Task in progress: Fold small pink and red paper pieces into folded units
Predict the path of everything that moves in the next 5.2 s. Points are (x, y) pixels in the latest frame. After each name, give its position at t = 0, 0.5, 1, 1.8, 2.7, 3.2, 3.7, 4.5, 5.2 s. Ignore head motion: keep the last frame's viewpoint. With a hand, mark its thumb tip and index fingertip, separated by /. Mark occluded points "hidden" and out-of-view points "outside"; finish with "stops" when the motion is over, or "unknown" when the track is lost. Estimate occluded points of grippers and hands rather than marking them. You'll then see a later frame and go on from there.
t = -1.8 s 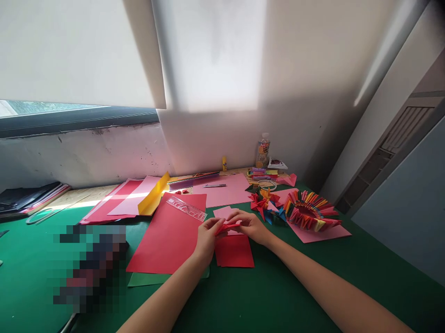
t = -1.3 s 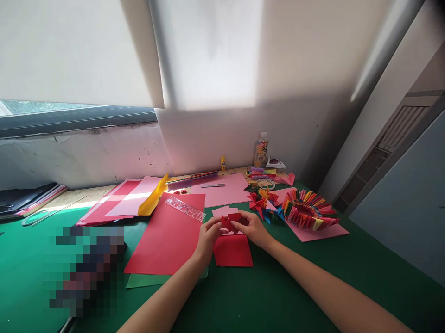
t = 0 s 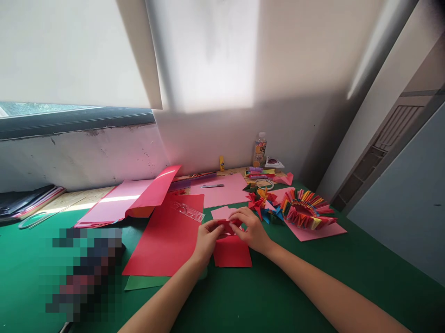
left hand: (227, 224)/(228, 221) (227, 224)/(225, 218) (225, 226)/(224, 219) (222, 226)/(222, 217) (225, 223)/(219, 215) (226, 224)/(220, 216) (228, 224)/(222, 221) (228, 226)/(220, 221) (225, 222)/(219, 217)
right hand: (232, 222)/(230, 223) (232, 221)/(231, 224) (233, 226)/(229, 232) (231, 228)/(227, 231) (232, 226)/(225, 224) (230, 223)/(230, 225) stops

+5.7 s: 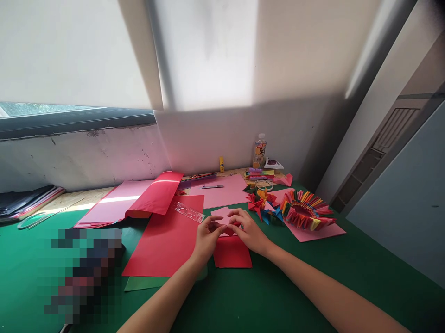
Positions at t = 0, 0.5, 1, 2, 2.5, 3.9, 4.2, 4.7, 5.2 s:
small red folded paper piece: (229, 230) (228, 228) (227, 221) (227, 226) (226, 227) (228, 229) (227, 229) (226, 228) (220, 225)
right hand: (230, 224)/(230, 228) (231, 222)/(231, 227) (232, 220)/(232, 214) (230, 226)/(228, 222) stops

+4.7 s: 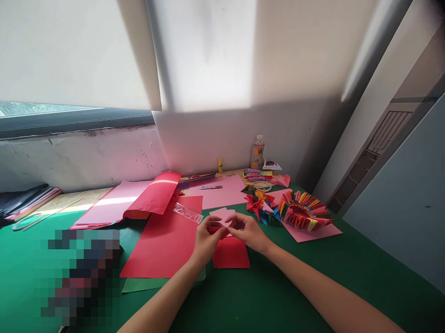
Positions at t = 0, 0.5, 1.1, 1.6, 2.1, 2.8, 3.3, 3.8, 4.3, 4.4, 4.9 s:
small red folded paper piece: (224, 228) (219, 226) (216, 223) (216, 223) (217, 223) (217, 225) (215, 224) (217, 225) (224, 226) stops

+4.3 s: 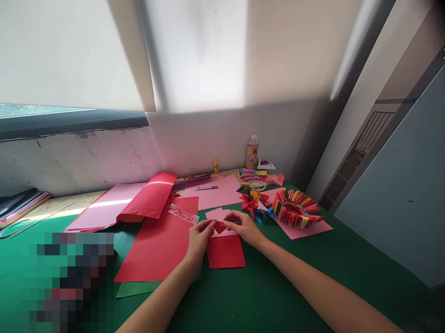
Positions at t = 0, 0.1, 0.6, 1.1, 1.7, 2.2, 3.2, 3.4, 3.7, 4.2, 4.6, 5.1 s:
left hand: (216, 222)/(217, 222) (219, 224)/(219, 223) (216, 222)/(221, 221) (219, 224)/(223, 223) (220, 224)/(222, 224) (220, 224)/(220, 227) (220, 227)/(220, 225) (218, 224)/(218, 223) (216, 223)/(215, 222) (220, 225)/(220, 223) (223, 227)/(223, 227) (225, 228)/(224, 232)

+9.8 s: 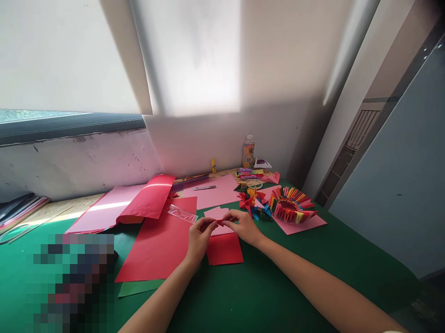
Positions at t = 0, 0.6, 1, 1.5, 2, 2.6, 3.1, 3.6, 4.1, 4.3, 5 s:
left hand: (217, 222)/(217, 221) (213, 219)/(213, 220) (217, 222)/(216, 220) (217, 221)/(217, 222) (219, 223)/(218, 222) (220, 225)/(220, 223) (217, 221)/(215, 219) (220, 225)/(221, 224) (222, 227)/(223, 229) (224, 227)/(225, 230) (217, 222)/(215, 216)

